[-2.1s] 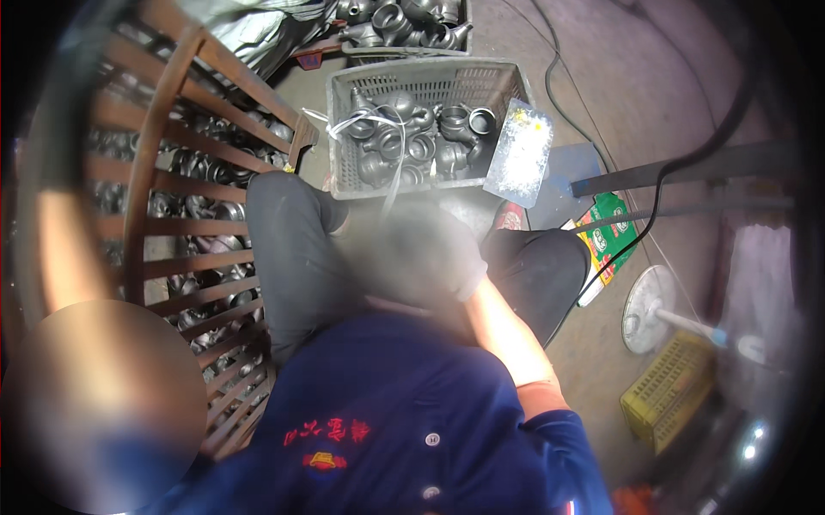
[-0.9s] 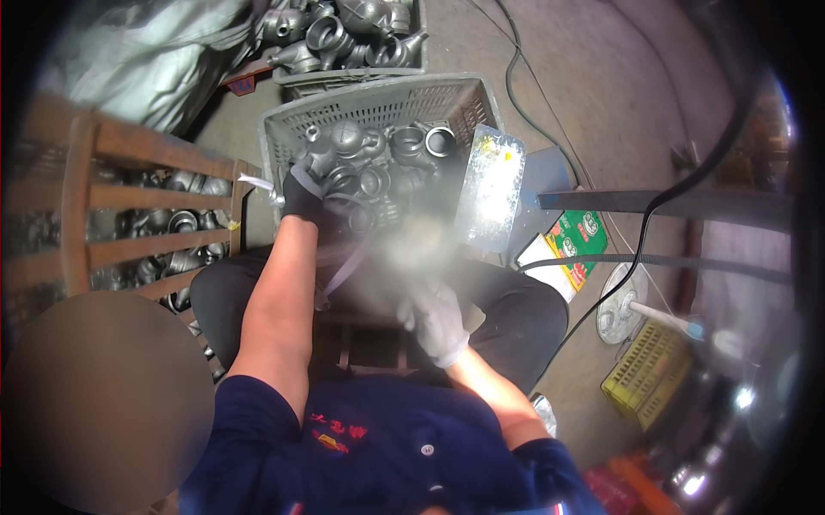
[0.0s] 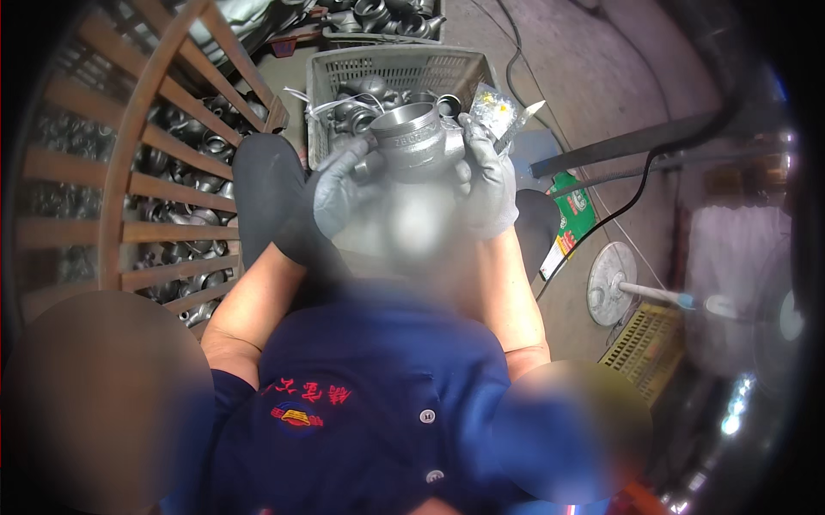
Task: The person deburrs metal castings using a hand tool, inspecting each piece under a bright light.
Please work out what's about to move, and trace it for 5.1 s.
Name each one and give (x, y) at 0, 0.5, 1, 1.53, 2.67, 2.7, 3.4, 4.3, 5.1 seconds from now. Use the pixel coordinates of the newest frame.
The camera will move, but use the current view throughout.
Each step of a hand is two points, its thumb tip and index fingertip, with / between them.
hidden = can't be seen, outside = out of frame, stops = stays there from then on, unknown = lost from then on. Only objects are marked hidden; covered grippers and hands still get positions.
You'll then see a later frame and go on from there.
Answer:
gray metal valve casting: (412, 152) (398, 169) (413, 178) (407, 156) (394, 137) (393, 137) (397, 141) (397, 144) (403, 153)
slim metal deburring blade: (512, 127) (492, 149) (477, 139) (488, 169) (416, 195) (416, 193) (422, 192) (420, 194) (448, 190)
left hand: (355, 142)/(373, 132) (352, 158)/(371, 142) (376, 190)/(383, 154) (387, 184)/(405, 165) (367, 181)/(374, 147) (366, 181)/(374, 147) (376, 189)/(390, 154) (375, 193)/(392, 163) (379, 182)/(392, 157)
right hand: (473, 130)/(462, 121) (450, 154)/(451, 140) (438, 158)/(442, 138) (471, 182)/(464, 153) (436, 226)/(424, 186) (436, 226)/(427, 186) (443, 213)/(426, 192) (437, 227)/(420, 185) (448, 210)/(441, 186)

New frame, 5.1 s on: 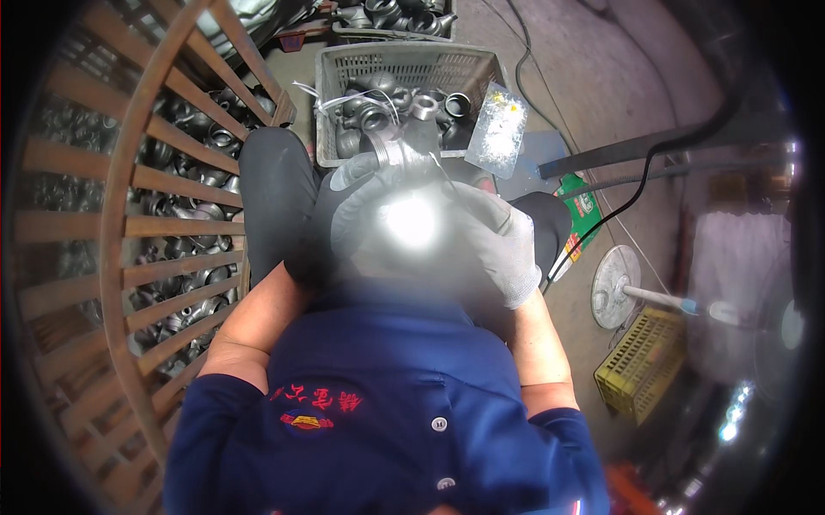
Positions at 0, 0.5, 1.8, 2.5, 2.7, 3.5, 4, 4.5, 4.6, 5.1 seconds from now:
gray metal valve casting: (414, 152) (418, 157) (394, 149) (393, 147) (394, 148) (418, 175) (425, 208) (430, 207) (431, 206) (438, 202)
slim metal deburring blade: (458, 191) (466, 189) (430, 195) (430, 193) (430, 193) (486, 161) (445, 166) (477, 163) (485, 161) (512, 153)
left hand: (388, 182)/(402, 156) (391, 174)/(422, 156) (370, 195)/(378, 168) (385, 188)/(390, 147) (390, 193)/(393, 151) (390, 174)/(423, 152) (415, 203)/(419, 192) (416, 210)/(418, 195) (417, 216)/(420, 195) (419, 231)/(428, 188)
right hand: (457, 211)/(451, 187) (467, 210)/(458, 176) (455, 231)/(439, 189) (456, 226)/(440, 184) (456, 228)/(435, 188) (472, 194)/(480, 161) (433, 197)/(433, 159) (452, 190)/(457, 156) (454, 193)/(458, 160) (472, 173)/(471, 157)

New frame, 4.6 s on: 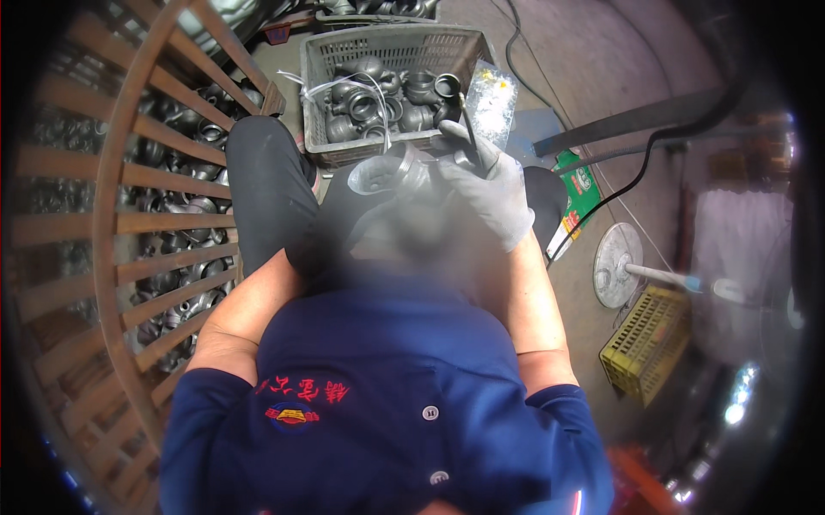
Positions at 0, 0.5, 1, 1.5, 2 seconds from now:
gray metal valve casting: (418, 183) (423, 178) (423, 171) (409, 156) (404, 153)
slim metal deburring blade: (470, 134) (498, 125) (512, 120) (480, 135) hidden
left hand: (403, 193)/(406, 173) (405, 208)/(412, 164) (358, 159)/(383, 154) (356, 153)/(368, 135) (349, 133)/(361, 108)
right hand: (440, 167)/(443, 134) (457, 147)/(456, 131) (478, 137)/(463, 125) (458, 146)/(441, 138) (454, 144)/(430, 152)

